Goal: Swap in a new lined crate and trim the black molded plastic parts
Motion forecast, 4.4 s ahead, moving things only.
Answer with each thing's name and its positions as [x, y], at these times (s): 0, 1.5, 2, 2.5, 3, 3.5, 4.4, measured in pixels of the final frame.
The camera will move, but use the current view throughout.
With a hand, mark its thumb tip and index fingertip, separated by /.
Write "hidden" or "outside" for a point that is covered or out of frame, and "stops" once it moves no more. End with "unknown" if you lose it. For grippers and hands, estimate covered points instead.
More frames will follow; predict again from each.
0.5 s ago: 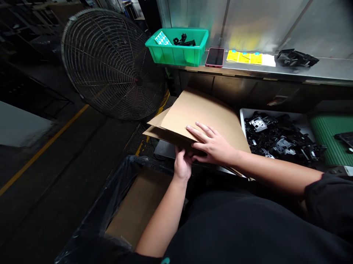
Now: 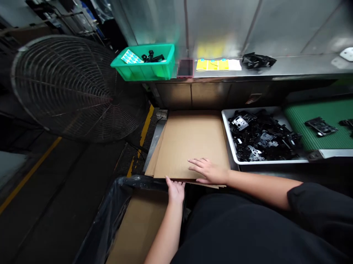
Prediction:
stack of brown cardboard sheets: [192, 148] [196, 142] stops
thin metal trimming blade: hidden hidden hidden hidden [281, 159] [314, 116] [325, 127]
black molded plastic part: hidden hidden hidden hidden hidden [301, 130] [286, 137]
right hand: [198, 181]/[189, 169] [222, 53]/[220, 55] [217, 53]/[215, 58] [228, 156]/[222, 155] [280, 162]/[276, 156] [317, 122]/[308, 116] [337, 125]/[326, 128]

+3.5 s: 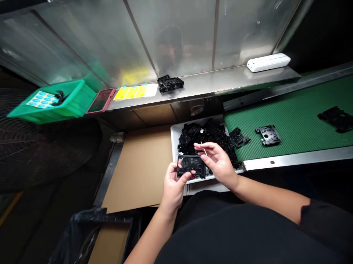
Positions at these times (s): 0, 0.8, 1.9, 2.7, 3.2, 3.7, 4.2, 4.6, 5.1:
thin metal trimming blade: [204, 149] [150, 194] hidden hidden hidden [200, 183] [211, 175] [210, 186] hidden
black molded plastic part: [191, 166] [148, 193] [132, 203] hidden hidden [141, 189] stops
black molded plastic part: hidden hidden hidden hidden hidden [188, 175] [189, 182] [212, 201] [213, 207]
left hand: [190, 171]/[181, 169] [125, 194]/[153, 176] [111, 206]/[141, 188] unknown
right hand: [203, 157]/[202, 148] [158, 191]/[152, 194] [124, 224]/[116, 234] unknown

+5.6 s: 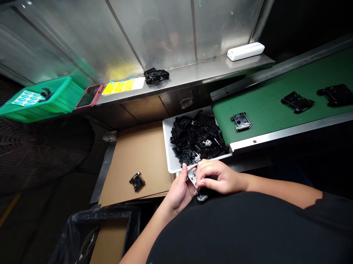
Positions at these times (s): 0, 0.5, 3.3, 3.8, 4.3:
black molded plastic part: [197, 184] [193, 183] [142, 170] stops
left hand: [187, 163]/[200, 167] [196, 171]/[200, 174] unknown
right hand: [199, 184]/[200, 190] [199, 202]/[202, 206] unknown

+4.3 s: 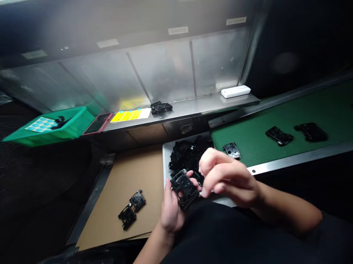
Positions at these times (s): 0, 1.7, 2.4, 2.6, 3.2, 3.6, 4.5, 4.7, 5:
thin metal trimming blade: hidden [195, 181] [197, 182] [200, 178] [197, 180] [197, 182] [205, 173] [207, 173] [208, 175]
black molded plastic part: [184, 188] hidden [147, 180] stops
black molded plastic part: hidden hidden [184, 179] [181, 183] [192, 194] [194, 197] [153, 177] [155, 177] [157, 176]
right hand: [218, 195]/[204, 200] [200, 178]/[195, 182] [201, 179]/[198, 184] [204, 175]/[200, 180] [202, 175]/[199, 182] [202, 177]/[199, 184] [209, 171]/[204, 175] [212, 171]/[207, 175] [212, 172]/[208, 176]

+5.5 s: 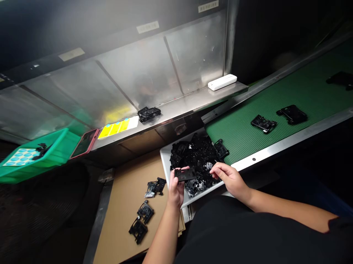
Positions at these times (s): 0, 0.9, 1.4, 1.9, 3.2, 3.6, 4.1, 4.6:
thin metal trimming blade: [211, 172] [197, 183] [191, 190] [191, 184] [181, 189] [179, 194] [175, 199] [163, 200]
black molded plastic part: [185, 175] [200, 203] [196, 205] [150, 190] [152, 198] stops
black molded plastic part: hidden hidden hidden hidden [156, 197] [147, 209] [142, 217] [140, 222]
left hand: [178, 177]/[180, 169] [186, 183]/[205, 182] [184, 189]/[198, 190] [160, 189]/[149, 183] [172, 193]/[176, 189] [172, 198]/[177, 189] [159, 194]/[174, 184] [153, 197]/[178, 190]
right hand: [215, 169]/[211, 175] [204, 182]/[201, 188] [197, 193]/[195, 199] [194, 181]/[191, 186] [185, 184]/[183, 190] [183, 191]/[181, 198] [179, 194]/[178, 201] [166, 200]/[165, 205]

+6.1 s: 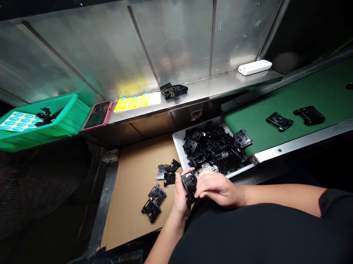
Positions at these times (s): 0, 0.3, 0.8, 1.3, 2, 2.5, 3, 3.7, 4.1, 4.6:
thin metal trimming blade: hidden [210, 167] [214, 165] [210, 168] [207, 172] [212, 167] [211, 167] [212, 165] [213, 164] [217, 162]
black molded plastic part: [190, 186] [159, 171] [158, 173] stops
black molded plastic part: hidden hidden hidden [207, 173] [204, 186] [174, 169] stops
black molded plastic part: hidden hidden hidden hidden hidden hidden hidden [200, 181] [194, 178] [176, 168]
left hand: [178, 172]/[190, 168] [165, 168]/[154, 164] [194, 172]/[190, 162] [201, 186]/[196, 165] [190, 173]/[203, 166] [178, 168]/[169, 161] unknown
right hand: [201, 195]/[197, 200] [215, 166]/[210, 170] [219, 164]/[214, 169] [216, 164]/[211, 170] [212, 170]/[208, 175] [217, 164]/[212, 169] [217, 164]/[212, 168] [218, 161]/[213, 168] [219, 161]/[214, 167] [221, 159]/[217, 165]

